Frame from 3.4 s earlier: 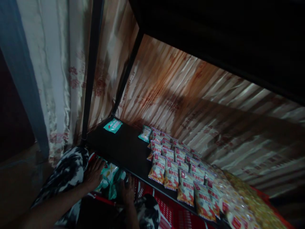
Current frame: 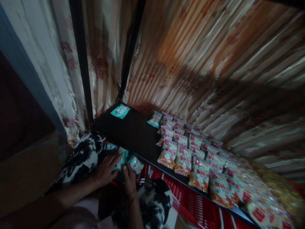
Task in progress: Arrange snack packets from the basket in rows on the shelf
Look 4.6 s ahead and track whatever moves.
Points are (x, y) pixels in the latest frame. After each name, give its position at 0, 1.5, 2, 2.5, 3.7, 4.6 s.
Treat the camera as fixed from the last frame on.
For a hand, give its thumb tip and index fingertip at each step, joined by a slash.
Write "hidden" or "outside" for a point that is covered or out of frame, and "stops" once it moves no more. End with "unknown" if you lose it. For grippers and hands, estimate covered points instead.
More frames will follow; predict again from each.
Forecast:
teal and white snack packet: (122, 158) (127, 159) (125, 152) (128, 151) (127, 152) (130, 155)
left hand: (115, 169)/(122, 156) (126, 162)/(124, 154) (127, 151)/(122, 148) (128, 153)/(126, 146) (127, 150)/(125, 148) (125, 154)/(121, 148)
right hand: (125, 167)/(124, 161) (133, 162)/(129, 157) (125, 162)/(126, 153) (129, 160)/(129, 153) (129, 164)/(130, 154) (132, 169)/(137, 159)

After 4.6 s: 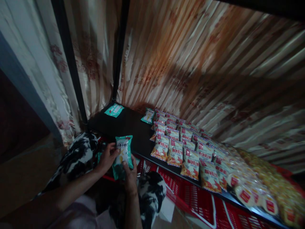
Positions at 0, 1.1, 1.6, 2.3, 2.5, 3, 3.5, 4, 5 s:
teal and white snack packet: (123, 150) (119, 151) (116, 151) (116, 148) (115, 147) (120, 153) (121, 154) (118, 153) (116, 158)
left hand: (118, 149)/(115, 145) (118, 149)/(117, 144) (121, 150)/(118, 146) (119, 146)/(117, 142) (118, 145)/(116, 141) (122, 150)/(121, 147) (121, 151)/(120, 145) (119, 147)/(117, 145) (118, 151)/(119, 148)
right hand: (126, 162)/(131, 154) (119, 170)/(124, 154) (117, 170)/(118, 157) (123, 164)/(120, 157) (124, 162)/(122, 155) (127, 156)/(127, 150) (125, 154)/(126, 150) (122, 153)/(123, 149) (124, 156)/(121, 154)

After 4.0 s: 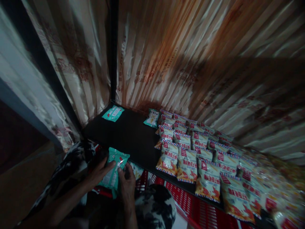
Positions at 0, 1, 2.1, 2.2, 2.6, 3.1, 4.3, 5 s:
teal and white snack packet: (115, 168) (112, 176) (110, 185) (110, 184) (115, 173) (114, 159) (122, 144) (125, 138)
left hand: (115, 161)/(115, 156) (114, 168)/(116, 161) unknown
right hand: (120, 169)/(122, 161) (121, 173)/(118, 169) (122, 180)/(120, 179) (122, 179)/(120, 177) (123, 167)/(123, 160) (122, 153)/(121, 146) (131, 142)/(129, 143) (128, 145)/(130, 132)

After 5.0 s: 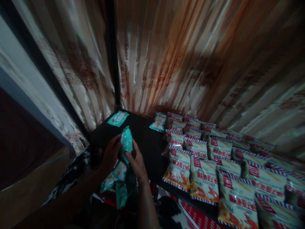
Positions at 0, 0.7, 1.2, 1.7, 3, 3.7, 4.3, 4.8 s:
teal and white snack packet: (126, 144) (133, 142) (134, 138) (141, 137) (152, 130) (156, 126) (158, 126) (159, 125)
left hand: (120, 142)/(121, 136) (130, 144)/(131, 142) (135, 143)/(131, 139) (139, 141)/(138, 136) (150, 133)/(146, 128) (153, 132)/(150, 125) (155, 131)/(153, 124) (156, 132)/(154, 123)
right hand: (127, 151)/(131, 138) (137, 150)/(136, 140) (136, 147)/(141, 137) (144, 145)/(148, 137) (150, 145)/(153, 136) (153, 142)/(156, 132) (155, 142)/(158, 132) (156, 142)/(159, 132)

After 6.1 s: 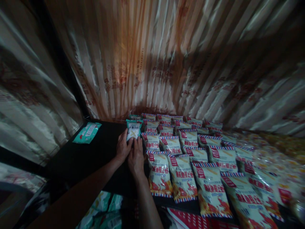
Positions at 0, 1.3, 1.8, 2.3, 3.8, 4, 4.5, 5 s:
left hand: (131, 138)/(128, 129) (117, 162)/(123, 156) (118, 200)/(122, 181) (115, 215)/(119, 194) outside/(106, 221) outside/(106, 220) outside/(101, 217) (90, 221)/(96, 215)
right hand: (133, 150)/(134, 138) (122, 173)/(118, 160) (118, 192)/(113, 185) (107, 212)/(101, 203) (108, 216)/(105, 212) (106, 215)/(104, 214) (96, 218)/(96, 221) (90, 225)/(90, 215)

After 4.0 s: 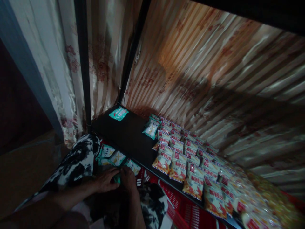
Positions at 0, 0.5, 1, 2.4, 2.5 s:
teal and white snack packet: (118, 158) (118, 158) (118, 158) (119, 164) (121, 163)
left hand: (117, 186)/(120, 172) (120, 172)/(121, 167) (120, 164)/(121, 164) (121, 152)/(120, 153) (122, 152)/(122, 151)
right hand: (123, 169)/(120, 168) (123, 164)/(119, 168) (123, 165)/(119, 162) (124, 163)/(123, 160) (126, 162)/(124, 160)

